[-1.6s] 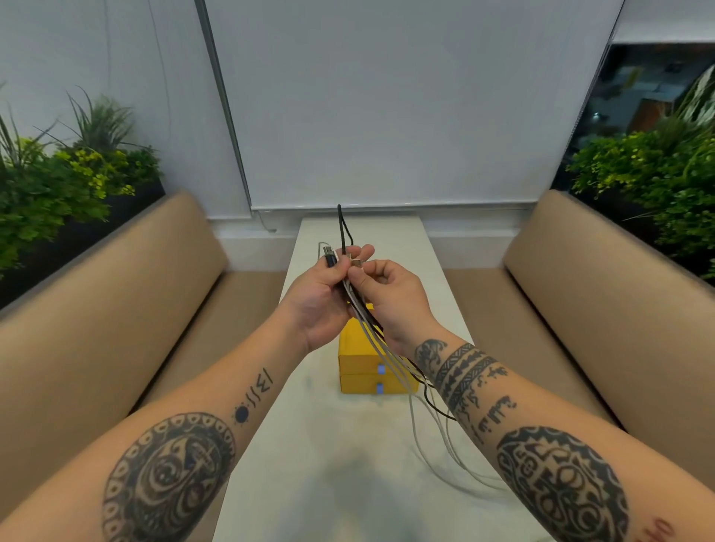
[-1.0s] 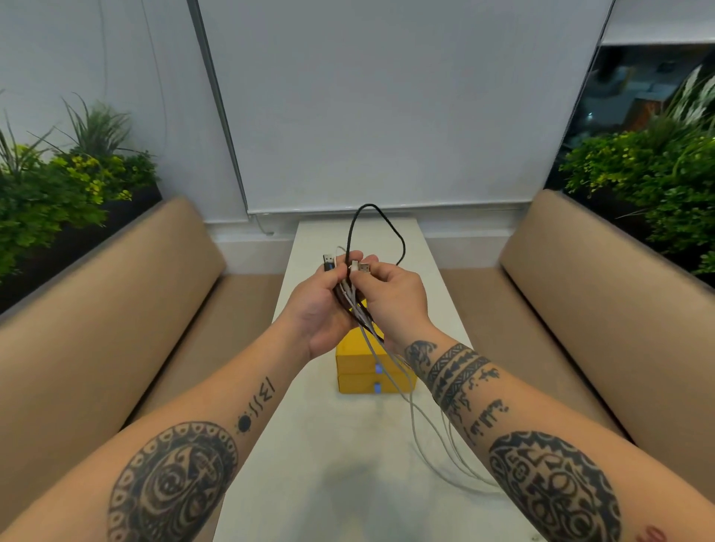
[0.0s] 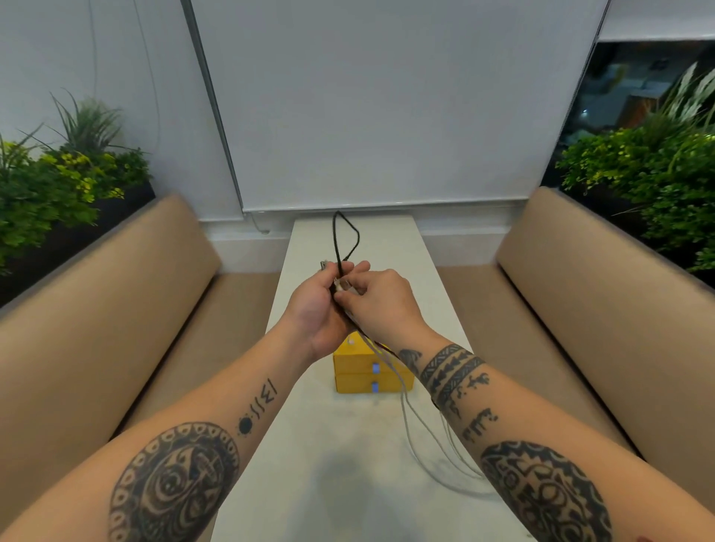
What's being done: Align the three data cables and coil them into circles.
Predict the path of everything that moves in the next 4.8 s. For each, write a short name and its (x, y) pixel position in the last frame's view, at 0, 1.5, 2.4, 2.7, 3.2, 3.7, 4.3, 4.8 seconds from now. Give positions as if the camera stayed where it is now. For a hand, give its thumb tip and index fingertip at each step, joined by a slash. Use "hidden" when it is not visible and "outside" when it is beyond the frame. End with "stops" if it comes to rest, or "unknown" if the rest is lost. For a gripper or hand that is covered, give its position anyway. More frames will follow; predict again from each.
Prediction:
bunch of black and white data cables: (369, 338) (359, 325) (375, 346) (376, 370) (355, 402) (358, 392) (354, 373) (370, 389)
left hand: (334, 265)/(352, 271) (355, 260)/(381, 270) (356, 270)/(375, 292) (371, 290)/(379, 311) (331, 323)/(343, 338) (286, 307)/(296, 318) (317, 275)/(325, 293) (342, 276)/(340, 302)
right hand: (340, 289)/(335, 283) (354, 277)/(337, 274) (371, 253)/(369, 273) (364, 250)/(355, 263) (426, 264)/(416, 254) (404, 261)/(397, 276) (351, 311)/(348, 334) (371, 316)/(372, 333)

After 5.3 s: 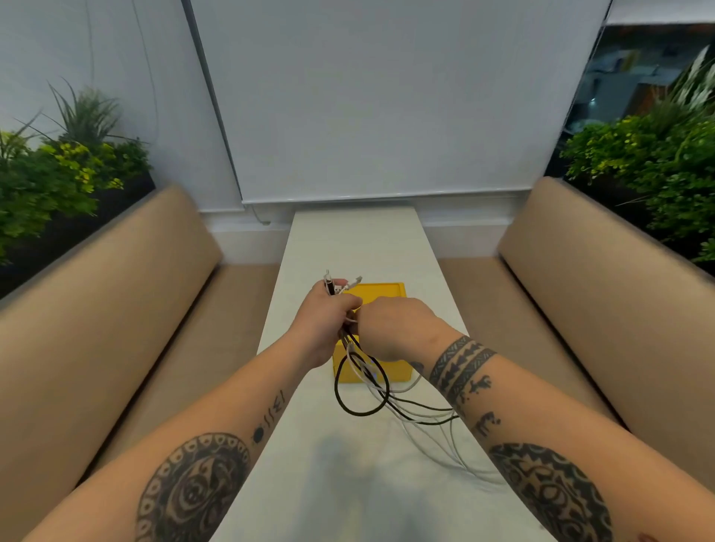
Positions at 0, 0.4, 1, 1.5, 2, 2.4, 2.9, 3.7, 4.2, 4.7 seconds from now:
bunch of black and white data cables: (366, 374) (362, 338) (338, 332) (352, 357) (350, 348) (353, 326) (358, 314) (391, 434) (391, 368) (362, 424)
left hand: (358, 302)/(350, 289) (296, 236)/(305, 253) (236, 230)/(251, 248) (295, 253)/(306, 271) (274, 232)/(290, 255) (221, 174)/(243, 204) (175, 142)/(197, 173) (433, 359)/(410, 365) (314, 290)/(302, 303) (306, 324)/(283, 334)
right hand: (366, 324)/(368, 330) (393, 278)/(361, 289) (390, 364)/(400, 377) (321, 386)/(326, 326) (346, 358)/(349, 374) (418, 395)/(431, 415) (465, 412)/(469, 427) (432, 369)/(437, 382) (485, 389)/(502, 415) (481, 410)/(491, 438)

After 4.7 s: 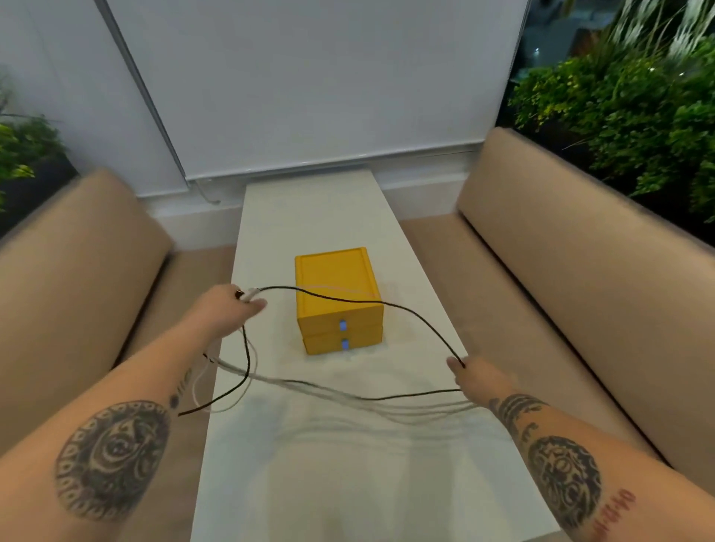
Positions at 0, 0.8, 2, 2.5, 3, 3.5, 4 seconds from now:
bunch of black and white data cables: (335, 391) (374, 386) (365, 387) (370, 392) (335, 315) (347, 384) (392, 382)
left hand: (264, 300)/(241, 314) (340, 297)/(318, 314) (393, 332)/(396, 280) (364, 278)/(330, 301) (205, 173)/(203, 202) (348, 257)/(346, 250) (422, 253)/(395, 230)
right hand: (449, 359)/(460, 383) (423, 314)/(438, 343) (409, 352)/(423, 355) (442, 321)/(448, 343) (461, 374)/(475, 394) (428, 331)/(430, 353) (436, 343)/(436, 358)

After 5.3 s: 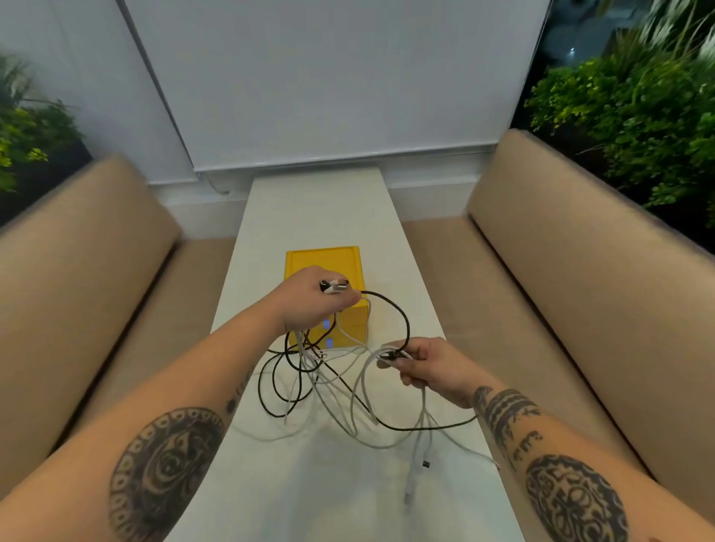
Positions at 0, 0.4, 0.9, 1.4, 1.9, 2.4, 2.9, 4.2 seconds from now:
bunch of black and white data cables: (341, 386) (341, 380) (332, 369) (304, 269) (308, 339) (320, 343) (289, 334) (346, 347)
left hand: (357, 290)/(331, 306) (342, 276)/(320, 285) (390, 264)/(392, 266) outside (135, 100)/(159, 149) (200, 107)/(214, 170) (174, 132)/(205, 201) (265, 239)/(251, 248)
right hand: (391, 364)/(381, 359) (404, 365)/(390, 363) (449, 309)/(431, 303) (292, 294)/(296, 303) (364, 398)/(369, 358) (251, 219)/(259, 252) (252, 224)/(265, 259) (295, 239)/(299, 268)

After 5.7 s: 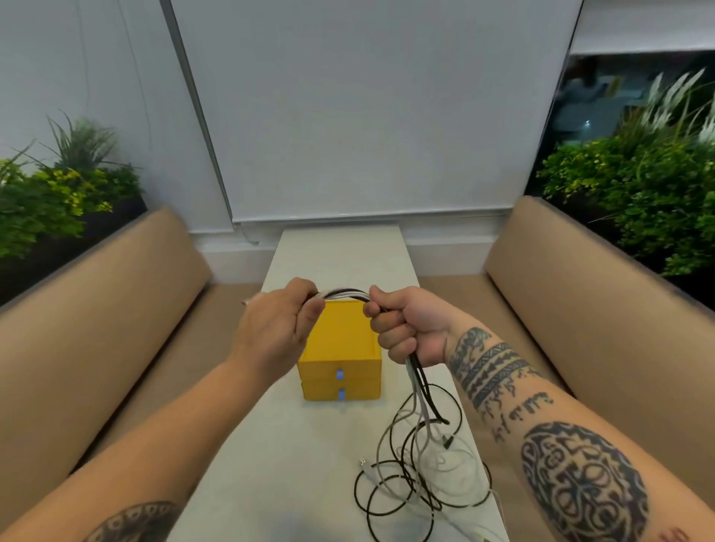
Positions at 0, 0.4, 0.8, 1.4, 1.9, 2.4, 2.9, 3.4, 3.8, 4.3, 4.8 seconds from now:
bunch of black and white data cables: (420, 386) (415, 365) (403, 370) (409, 374) (410, 396) (414, 378) (408, 373) (351, 384) (367, 395) (370, 391) (352, 380)
left hand: (322, 293)/(312, 301) (323, 307)/(339, 306) (310, 319)/(336, 293) (304, 312)/(317, 320) (320, 317)/(333, 295) (337, 330)/(338, 360) (316, 333)/(313, 345) (257, 249)/(277, 261) (292, 263)/(296, 273) (312, 318)/(310, 343) (299, 332)/(291, 360)
right hand: (365, 291)/(374, 312) (363, 265)/(369, 290) (357, 266)/(363, 292) (355, 274)/(361, 301) (370, 298)/(362, 318) (357, 289)/(359, 314) (354, 288)/(354, 314) (314, 279)/(318, 326) (305, 309)/(308, 345) (316, 322)/(328, 343) (306, 324)/(320, 321)

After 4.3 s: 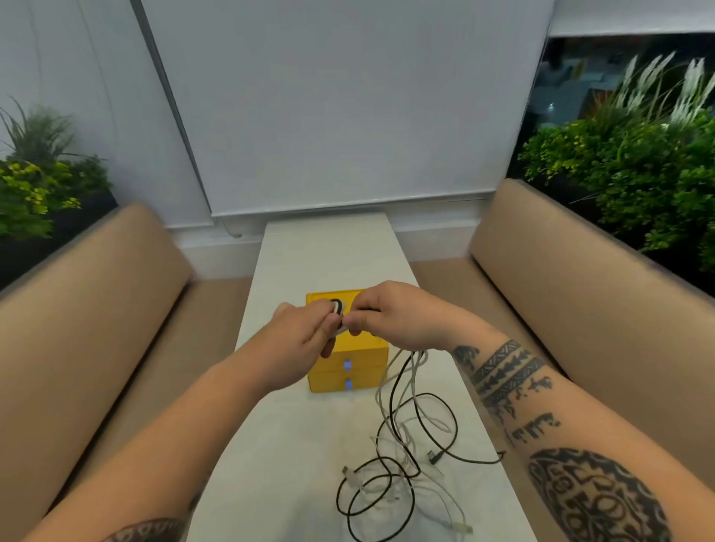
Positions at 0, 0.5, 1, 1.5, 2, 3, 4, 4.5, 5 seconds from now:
bunch of black and white data cables: (402, 380) (390, 372) (387, 362) (402, 355) (404, 336) (383, 353) (391, 332) (390, 300) (380, 306)
left hand: (337, 311)/(334, 337) (333, 327)/(328, 356) (343, 288)/(330, 319) (351, 288)/(353, 266) (329, 258)/(343, 258) (331, 266)/(337, 262) (364, 277)/(365, 299) (334, 249)/(329, 276) (318, 252)/(338, 267)
right hand: (342, 315)/(354, 335) (338, 318)/(344, 313) (335, 292)/(338, 286) (357, 289)/(359, 284) (389, 256)/(370, 267) (372, 266)/(347, 281) (365, 290)/(360, 295) (383, 270)/(383, 291) (383, 255)/(359, 299)

